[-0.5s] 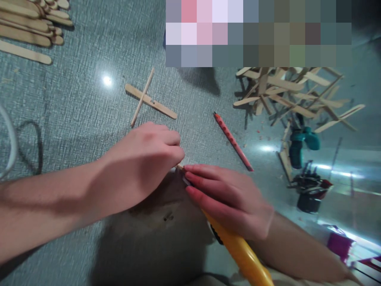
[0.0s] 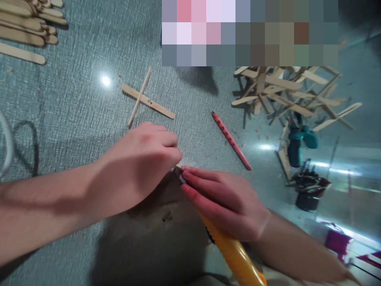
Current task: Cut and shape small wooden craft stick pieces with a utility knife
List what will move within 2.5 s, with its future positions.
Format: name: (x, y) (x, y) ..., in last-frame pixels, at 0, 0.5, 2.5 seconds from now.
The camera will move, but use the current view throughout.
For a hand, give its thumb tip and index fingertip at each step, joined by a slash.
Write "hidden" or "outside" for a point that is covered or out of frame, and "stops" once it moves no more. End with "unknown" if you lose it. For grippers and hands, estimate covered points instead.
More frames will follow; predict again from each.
small wooden craft stick piece: (178, 167) hidden (187, 158)
left hand: (168, 161)/(168, 174) (180, 162)/(172, 173) (173, 149)/(168, 160)

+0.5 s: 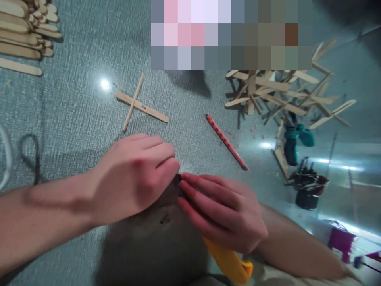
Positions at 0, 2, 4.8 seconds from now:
yellow utility knife: (221, 254) hidden (240, 266)
small wooden craft stick piece: hidden (182, 161) (197, 185)
left hand: (174, 165)/(168, 176) (167, 153)/(164, 163) (185, 169)/(170, 188)

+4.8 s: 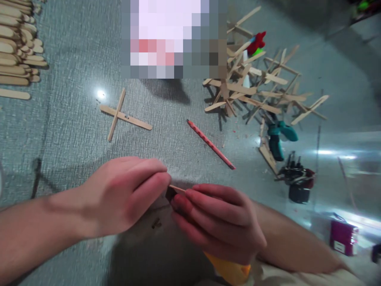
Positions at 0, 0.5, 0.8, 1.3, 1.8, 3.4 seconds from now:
yellow utility knife: (221, 264) (240, 240) (253, 222) (257, 200) (252, 207) (222, 219)
small wooden craft stick piece: (177, 189) (164, 172) (158, 164) (158, 168) (158, 172) (158, 177)

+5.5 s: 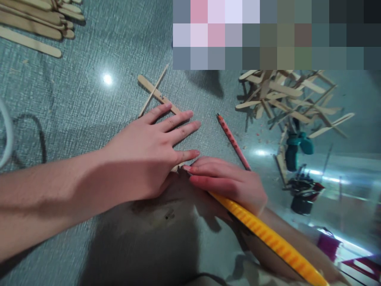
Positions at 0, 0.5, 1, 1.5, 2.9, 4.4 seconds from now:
yellow utility knife: hidden (257, 224) (258, 222) (260, 225) (278, 219) (286, 218)
small wooden craft stick piece: (177, 167) (177, 167) (177, 167) (177, 167) (181, 168) (184, 172)
left hand: (173, 174)/(194, 153) (178, 172)/(193, 154) (174, 173)/(194, 153) (174, 173)/(192, 153) (176, 153)/(169, 165) (177, 155)/(166, 167)

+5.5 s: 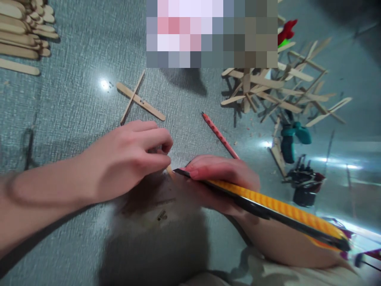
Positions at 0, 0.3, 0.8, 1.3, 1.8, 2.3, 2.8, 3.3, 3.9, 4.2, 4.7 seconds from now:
yellow utility knife: (261, 203) (268, 203) (271, 204) (277, 195) (256, 206) (251, 206) (249, 209) (243, 216) (244, 213) (241, 220) (245, 213)
small wooden craft stick piece: (168, 168) (170, 168) (175, 163) (175, 160) (170, 168) stops
left hand: (160, 154)/(162, 166) (183, 178)/(166, 159) (178, 172)/(179, 154) (175, 170)/(177, 163) (166, 173)/(184, 155) (162, 174)/(184, 156) (160, 173)/(183, 156) (159, 172)/(183, 156) (161, 172)/(184, 157) (163, 173)/(184, 156) (165, 176)/(183, 155)
right hand: (188, 184)/(191, 181) (192, 182)/(197, 177) (198, 182)/(200, 178) (201, 177)/(205, 174) (189, 181)/(188, 183) (186, 183)/(180, 180) (185, 188)/(179, 183) (189, 193)/(177, 190) (190, 195)/(176, 186) (185, 191)/(176, 190) (191, 195)/(180, 186)

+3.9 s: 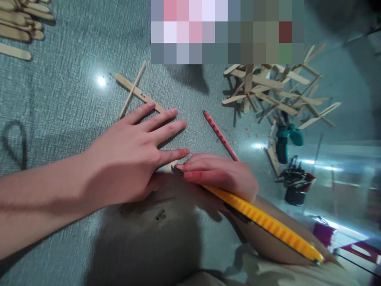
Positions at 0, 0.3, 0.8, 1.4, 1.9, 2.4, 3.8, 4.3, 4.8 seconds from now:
yellow utility knife: (248, 212) (245, 219) (249, 212) (245, 217) (249, 211) (248, 218) (257, 211) (267, 208) (255, 212)
left hand: (160, 170)/(184, 155) (162, 171)/(184, 154) (164, 174)/(183, 154) (164, 173)/(183, 153) (163, 174)/(182, 154) (167, 173)/(184, 154) (170, 167)/(179, 151) (165, 151)/(162, 164) (164, 153)/(162, 166)
right hand: (192, 194)/(178, 185) (185, 189)/(177, 189) (193, 194)/(181, 185) (188, 191)/(179, 187) (195, 193)/(185, 182) (189, 190)/(179, 188) (188, 183)/(190, 180) (186, 181)/(190, 175) (182, 181)/(182, 180)

